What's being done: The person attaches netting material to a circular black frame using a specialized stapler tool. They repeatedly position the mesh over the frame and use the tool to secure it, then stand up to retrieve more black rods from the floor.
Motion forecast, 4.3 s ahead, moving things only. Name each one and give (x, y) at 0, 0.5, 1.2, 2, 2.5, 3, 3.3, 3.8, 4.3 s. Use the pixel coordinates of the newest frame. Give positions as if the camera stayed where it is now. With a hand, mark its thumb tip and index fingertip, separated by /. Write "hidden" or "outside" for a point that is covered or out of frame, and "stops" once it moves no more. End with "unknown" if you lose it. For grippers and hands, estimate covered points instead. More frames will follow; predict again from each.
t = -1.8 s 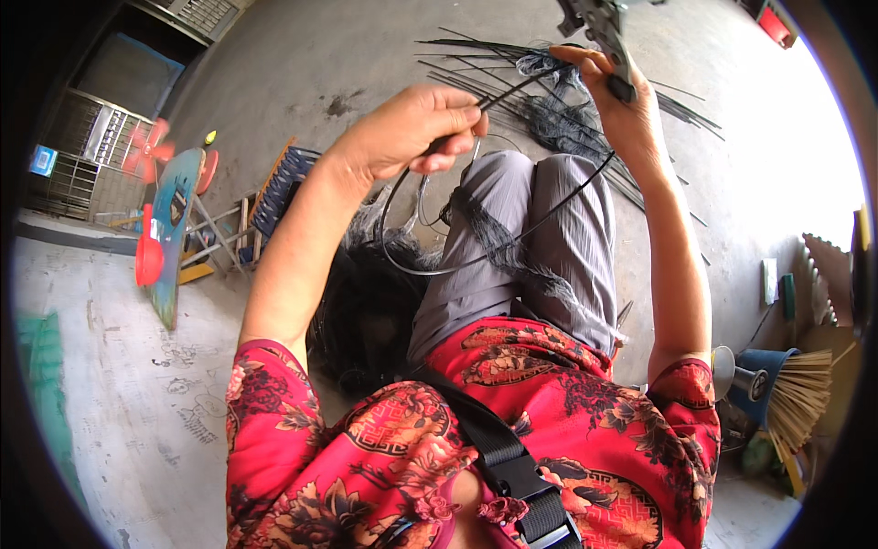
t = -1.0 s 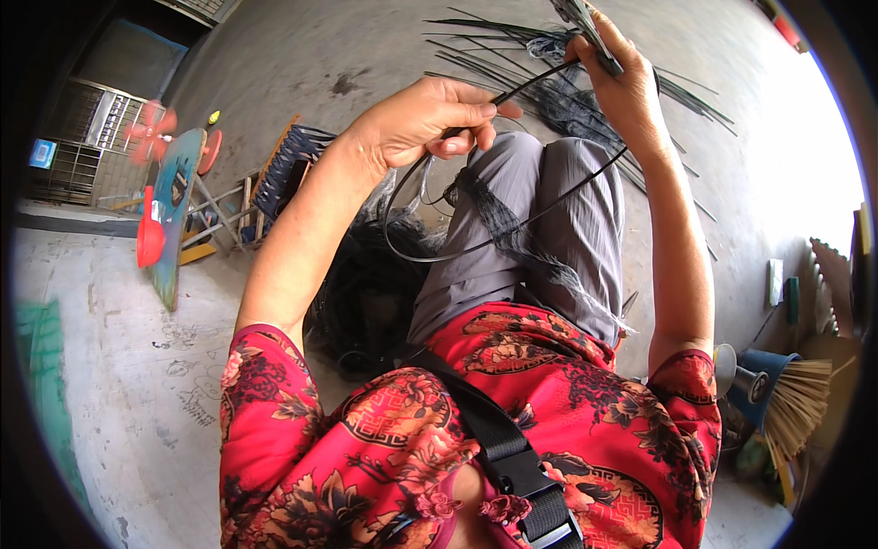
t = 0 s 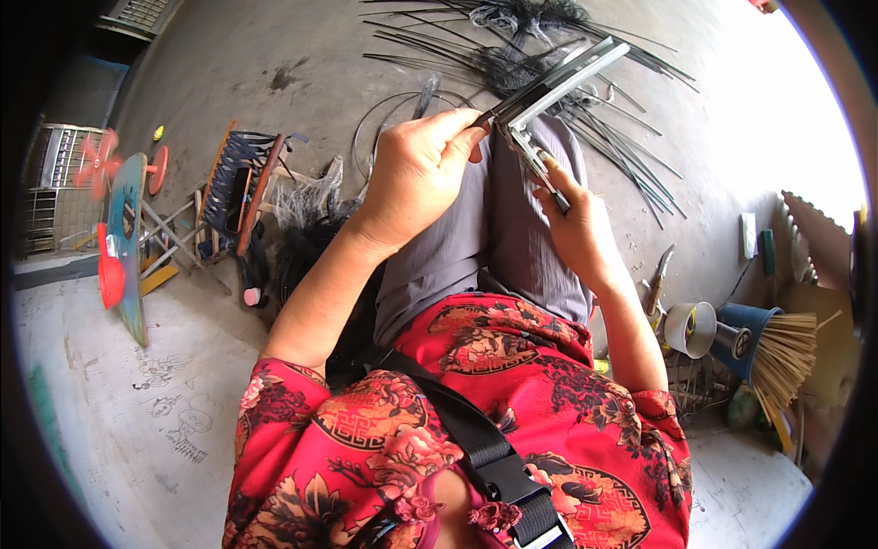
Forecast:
metal stapler pliers with black handles: (521, 137) (527, 133) (518, 121) (485, 118) (459, 78) (541, 71) (602, 102) (623, 198) (507, 149)
black rod hoop with netting: (505, 102) (460, 81) (424, 74) (407, 85) outside (472, 140) (496, 127) (467, 143) (443, 110)
left hand: (466, 129)/(468, 119) (484, 125)/(484, 105) (469, 116)/(474, 91) (440, 106)/(441, 106) (338, 49)/(363, 44) (416, 158)/(411, 132) (453, 166)/(464, 167) (478, 166)/(486, 159) (441, 139)/(438, 125)
right hand: (529, 194)/(528, 149) (526, 185)/(529, 154) (522, 171)/(525, 139) (492, 156)/(511, 153) (424, 132)/(417, 110) (511, 106)/(510, 92) (553, 127)/(555, 110) (558, 209)/(554, 185) (508, 193)/(513, 176)

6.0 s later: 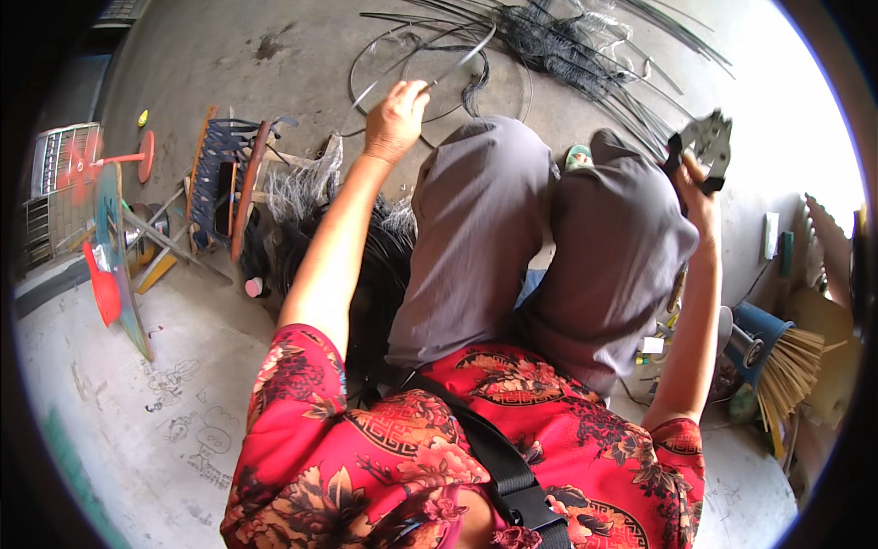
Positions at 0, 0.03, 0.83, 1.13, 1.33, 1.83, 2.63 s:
black rod hoop with netting: (439, 69) (437, 75) (431, 117) (339, 107) (284, 228) hidden hidden
black rod hoop with netting: (460, 85) (460, 85) (419, 115) (333, 101) (282, 223) hidden hidden
left hand: (416, 101)/(409, 84) (421, 110)/(414, 90) (440, 193)/(440, 176) (321, 170)/(314, 157) (236, 259)/(229, 254) (307, 375)/(305, 373) (410, 184)/(412, 156)
right hand: (666, 170)/(658, 156) (662, 179)/(657, 166) (615, 278)/(617, 276) (601, 268)/(604, 266) (592, 262)/(595, 260) (569, 256)/(572, 254) (593, 183)/(607, 177)

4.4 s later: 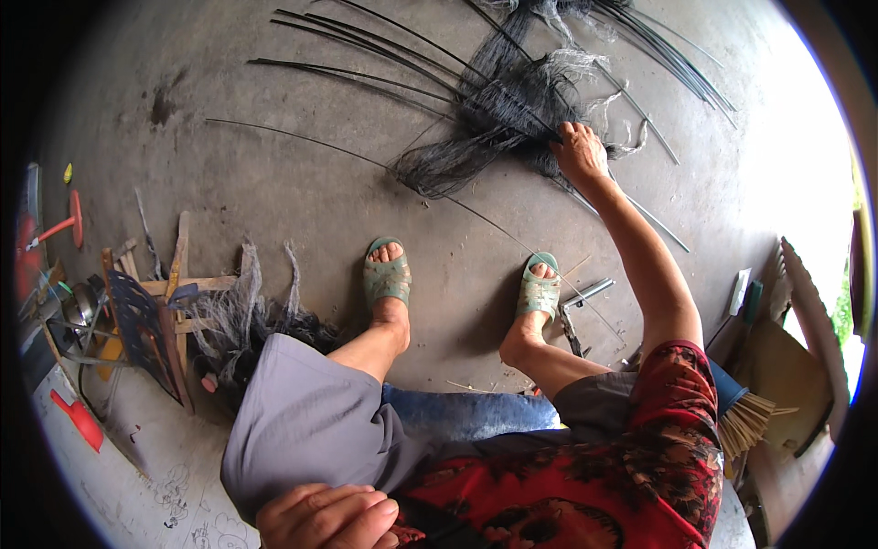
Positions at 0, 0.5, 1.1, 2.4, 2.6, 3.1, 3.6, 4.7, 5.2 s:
metal stapler pliers with black handles: (567, 316) (567, 316) (567, 316) (567, 316) (567, 316) (567, 316) (567, 316) (597, 297) (570, 278)
flexible black rod with netting: (480, 85) (477, 77) (428, 393) (479, 409) (486, 416) (489, 446) (418, 378) (500, 376) (517, 368)
left hand: (410, 528)/(403, 501) (289, 435)/(230, 297) (176, 376)/(194, 362) (421, 413)/(419, 389) (451, 411)/(447, 394) (434, 460)/(467, 414) (214, 456)/(226, 420) (397, 440)/(401, 418) (470, 418)/(484, 408)
right hand: (531, 139)/(540, 129) (578, 119)/(578, 111) (596, 364)/(596, 342) (586, 323)/(555, 325) (545, 356)/(546, 345) (553, 376)/(546, 392) (563, 272)/(574, 255) (552, 323)/(545, 316) (549, 365)/(540, 343)

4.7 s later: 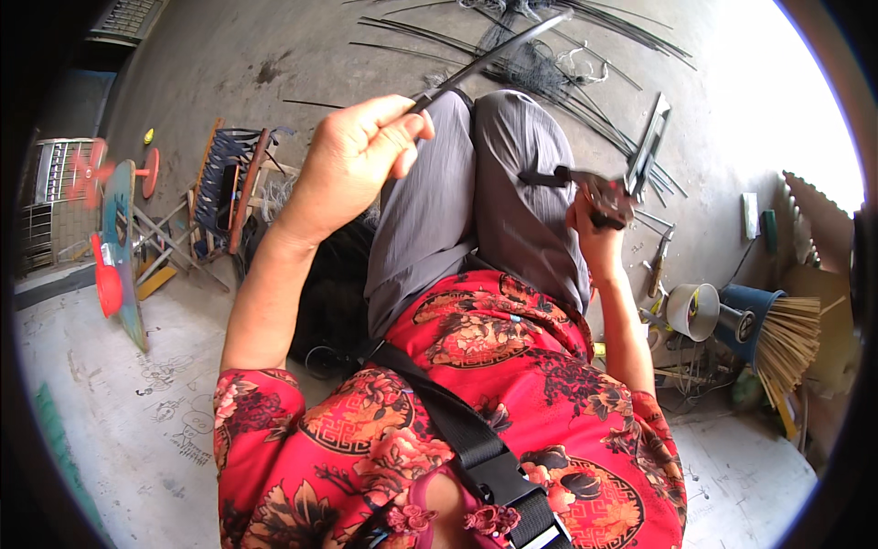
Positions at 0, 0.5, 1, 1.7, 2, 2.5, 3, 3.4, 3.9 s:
metal stapler pliers with black handles: (606, 196) (554, 150) (515, 140) (490, 121) (518, 108) (508, 107) (501, 105) (546, 102) (484, 123)
flexible black rod with netting: (473, 66) (488, 78) (473, 90) (416, 79) (447, 63) (433, 70) (418, 74) (423, 35) (462, 36)
left hand: (410, 117)/(416, 131) (464, 127)/(479, 145) (473, 130)/(473, 119) (461, 122)/(452, 112) (434, 126)/(443, 111) (431, 136)/(447, 139) (421, 132)/(414, 118) (376, 91)/(378, 93) (406, 93)/(405, 86)
right hand: (561, 196)/(555, 192) (552, 200)/(542, 182) (529, 197)/(527, 187) (494, 159)/(515, 163) (497, 142)/(520, 155) (497, 141)/(519, 153) (498, 137)/(520, 135) (521, 148)/(518, 152) (492, 168)/(493, 150)

